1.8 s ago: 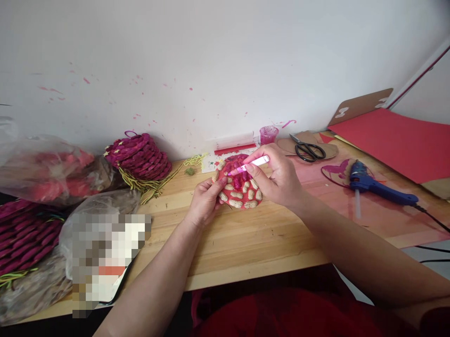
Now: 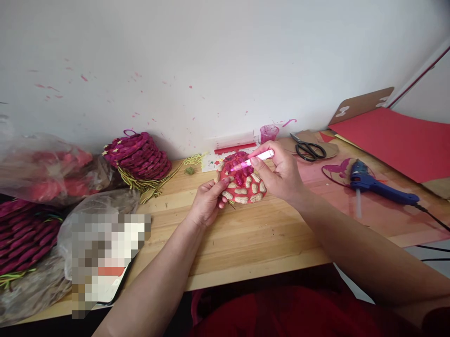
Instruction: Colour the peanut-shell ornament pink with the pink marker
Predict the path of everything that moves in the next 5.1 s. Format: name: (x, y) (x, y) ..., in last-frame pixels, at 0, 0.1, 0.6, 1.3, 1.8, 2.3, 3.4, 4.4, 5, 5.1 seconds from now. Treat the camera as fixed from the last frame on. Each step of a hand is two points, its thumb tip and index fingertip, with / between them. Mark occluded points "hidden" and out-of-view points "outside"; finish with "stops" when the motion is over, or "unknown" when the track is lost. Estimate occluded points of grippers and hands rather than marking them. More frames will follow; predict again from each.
peanut-shell ornament on red backing: (241, 179) (240, 179) (239, 179) (240, 179) (241, 180) (239, 182) (233, 184) stops
pink and white marker: (252, 161) (249, 164) (248, 166) (249, 165) (253, 162) (248, 167) (245, 172) (244, 174) (242, 176) (241, 176)
right hand: (251, 158)/(251, 159) (249, 160)/(249, 161) (246, 165)/(246, 166) (248, 163)/(248, 164) (251, 159)/(251, 159) (247, 164)/(247, 165) (241, 172)/(241, 174) (241, 174)/(240, 176) (240, 179)/(238, 179) (240, 179)/(238, 178)

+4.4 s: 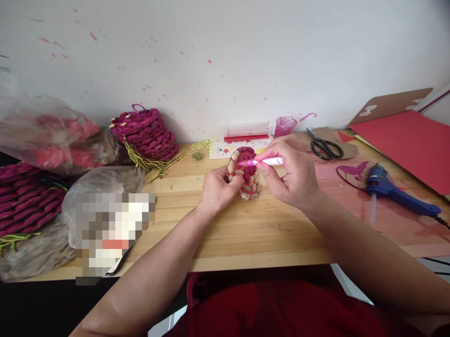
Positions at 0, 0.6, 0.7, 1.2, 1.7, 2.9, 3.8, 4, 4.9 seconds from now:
pink and white marker: (261, 162) (259, 164) (257, 164) (257, 167) (253, 169) (258, 161) (253, 171) (256, 167) (268, 155)
right hand: (258, 162)/(256, 164) (255, 167)/(254, 167) (256, 167)/(253, 167) (255, 169)/(251, 168) (253, 170)/(251, 169) (259, 161)/(258, 160) (252, 172)/(249, 173) (253, 169)/(251, 170) (265, 156)/(266, 157)

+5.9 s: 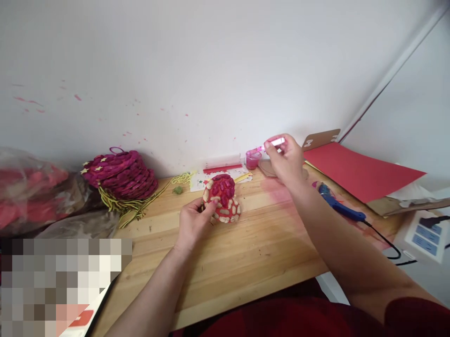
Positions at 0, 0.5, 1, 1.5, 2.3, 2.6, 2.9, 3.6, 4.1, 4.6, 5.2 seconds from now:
pink and white marker: (266, 146) (256, 147) (256, 151) (255, 152) (258, 150) (241, 174) (239, 183) (235, 189) (236, 190) (235, 190) (240, 186)
left hand: (219, 199)/(216, 207) (220, 197)/(215, 208) (220, 198)/(215, 208) (218, 200)/(215, 210) (218, 200)/(217, 208) (219, 204)/(216, 216) (219, 205)/(214, 218) stops
right hand: (263, 145)/(266, 146) (255, 148)/(254, 148) (250, 153)/(254, 155) (251, 154)/(256, 155) (259, 139)/(258, 146) (237, 172)/(242, 170) (238, 182)/(239, 182) (231, 190)/(232, 190) (231, 190)/(234, 191) (231, 190)/(233, 190) (236, 186)/(238, 185)

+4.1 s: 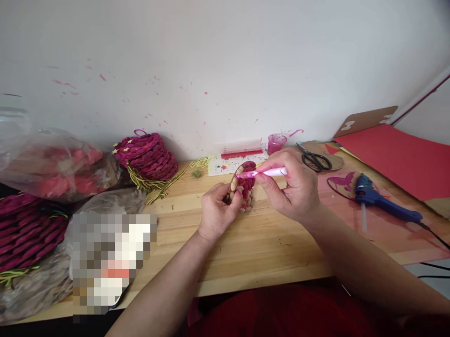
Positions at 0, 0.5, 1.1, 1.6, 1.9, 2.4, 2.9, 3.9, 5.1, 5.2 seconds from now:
peanut-shell ornament on red backing: (244, 185) (244, 185) (246, 186) (247, 186) (247, 186) (248, 186) (246, 188) (247, 195) stops
pink and white marker: (262, 173) (260, 173) (266, 169) (268, 170) (268, 171) (273, 165) (265, 169) (256, 172) stops
left hand: (240, 191)/(233, 205) (239, 191)/(234, 205) (240, 192)/(235, 205) (241, 193)/(235, 206) (241, 193)/(237, 206) (241, 194)/(238, 206) (241, 192)/(233, 206) (240, 188)/(239, 196) stops
right hand: (255, 174)/(258, 174) (255, 173)/(258, 173) (261, 168)/(264, 168) (262, 171)/(265, 171) (263, 170)/(267, 171) (268, 164)/(272, 165) (262, 166)/(266, 167) (254, 171)/(257, 173) (250, 176)/(251, 178) (249, 175)/(251, 177)

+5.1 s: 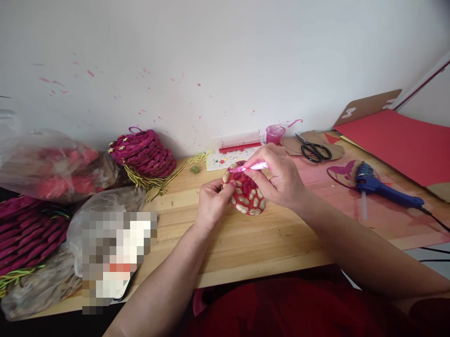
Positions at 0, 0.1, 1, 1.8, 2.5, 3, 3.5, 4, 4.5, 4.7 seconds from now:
pink and white marker: (250, 168) (251, 167) (253, 162) (253, 163) (261, 154) (262, 153) (263, 154) (265, 152) (262, 155) (262, 155)
right hand: (246, 168)/(248, 170) (246, 168)/(248, 169) (251, 162)/(253, 162) (250, 162)/(252, 162) (258, 152)/(261, 153) (258, 154)/(261, 153) (258, 153)/(263, 152) (260, 153)/(263, 152) (258, 155)/(260, 154) (257, 156)/(260, 156)

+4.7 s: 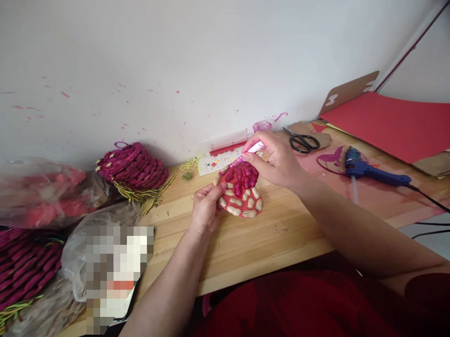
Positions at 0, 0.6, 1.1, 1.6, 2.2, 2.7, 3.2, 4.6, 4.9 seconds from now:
pink and white marker: (247, 154) (246, 157) (244, 158) (245, 156) (247, 154) (248, 151) (250, 151) (254, 143) (280, 118)
right hand: (242, 156)/(245, 156) (239, 159)/(242, 159) (239, 160)/(242, 161) (242, 155)/(244, 156) (240, 152)/(246, 151) (240, 151)/(246, 149) (241, 151)/(247, 151) (251, 138)/(256, 139) (280, 109)/(281, 113)

